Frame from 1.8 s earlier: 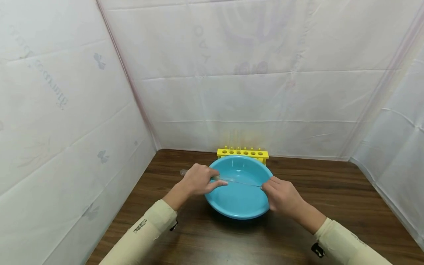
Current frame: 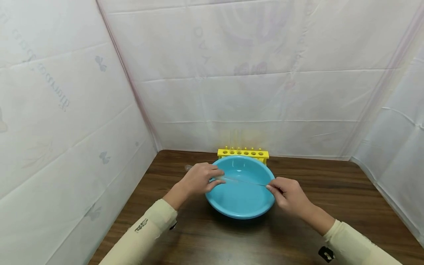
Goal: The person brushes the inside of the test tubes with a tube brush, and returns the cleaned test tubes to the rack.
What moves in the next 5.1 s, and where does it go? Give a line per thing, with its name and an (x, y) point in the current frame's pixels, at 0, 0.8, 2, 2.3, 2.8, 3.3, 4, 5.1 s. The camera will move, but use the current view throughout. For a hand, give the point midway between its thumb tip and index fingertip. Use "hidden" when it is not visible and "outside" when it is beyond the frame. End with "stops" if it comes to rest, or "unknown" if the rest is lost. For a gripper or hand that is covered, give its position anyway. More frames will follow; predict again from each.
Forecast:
wire-handled tube brush: (237, 180) (245, 181) (249, 181) (250, 180) (254, 179) (255, 180) (266, 179) (256, 191)
clear glass test tube: (211, 174) (204, 175) (201, 171) (199, 169) (197, 169) (190, 174) (180, 175) (204, 142)
left hand: (220, 180) (213, 180) (208, 177) (204, 174) (203, 175) (201, 179) (184, 181) (202, 136)
right hand: (262, 191) (271, 191) (275, 193) (278, 192) (280, 190) (281, 187) (290, 189) (272, 198)

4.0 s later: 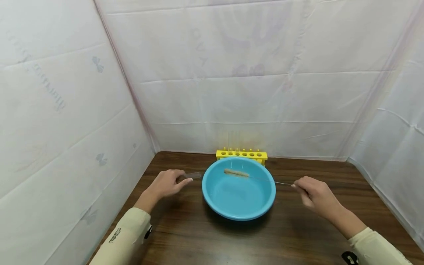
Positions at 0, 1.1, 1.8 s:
wire-handled tube brush: (265, 180) (255, 192) (252, 191)
clear glass test tube: (179, 177) (203, 143) (212, 138)
left hand: (182, 182) (200, 137) (212, 134)
right hand: (289, 190) (271, 199) (266, 199)

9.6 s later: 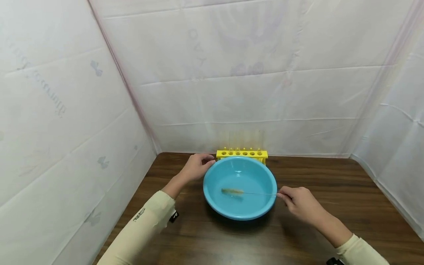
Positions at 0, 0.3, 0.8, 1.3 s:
wire-handled tube brush: (257, 194) (262, 186) (268, 182) (271, 179)
left hand: (209, 161) (205, 162) (210, 157) (224, 145)
right hand: (273, 199) (284, 195) (292, 193) (295, 190)

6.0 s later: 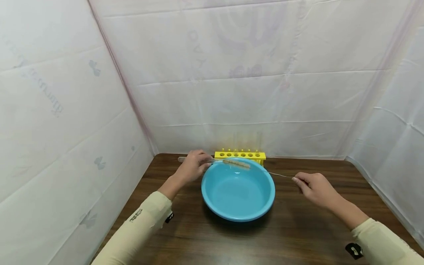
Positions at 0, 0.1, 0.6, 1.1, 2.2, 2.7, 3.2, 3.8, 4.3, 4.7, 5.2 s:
wire-handled tube brush: (264, 171) (263, 173) (263, 175) (266, 175) (264, 178) (262, 181) (256, 180) (256, 177) (254, 176) (251, 177) (250, 179)
clear glass test tube: (204, 160) (203, 160) (205, 162) (207, 164) (208, 167) (207, 166) (205, 165) (208, 171) (207, 169) (206, 168) (208, 172)
left hand: (206, 163) (207, 163) (207, 165) (211, 167) (213, 171) (212, 171) (210, 169) (212, 176) (211, 173) (210, 171) (212, 177)
right hand: (288, 185) (289, 187) (287, 187) (294, 186) (293, 189) (287, 197) (282, 196) (287, 185) (279, 184) (275, 187) (276, 190)

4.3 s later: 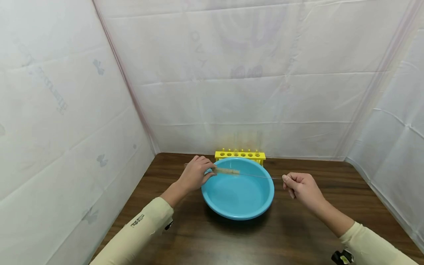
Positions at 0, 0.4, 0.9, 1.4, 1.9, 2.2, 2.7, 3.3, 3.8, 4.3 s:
wire-handled tube brush: (253, 175) (250, 176) (249, 178) (248, 179) (244, 179) (244, 178) (241, 179) (234, 178) (232, 179) (231, 173)
clear glass test tube: (207, 169) (206, 167) (208, 171) (208, 172) (209, 169) (212, 170) (212, 170) (216, 172) (218, 173) (218, 168)
left hand: (211, 172) (210, 170) (212, 176) (211, 177) (211, 174) (215, 176) (215, 176) (220, 177) (223, 179) (225, 172)
right hand: (279, 184) (274, 187) (275, 190) (272, 188) (268, 191) (268, 192) (266, 193) (258, 192) (255, 194) (252, 189)

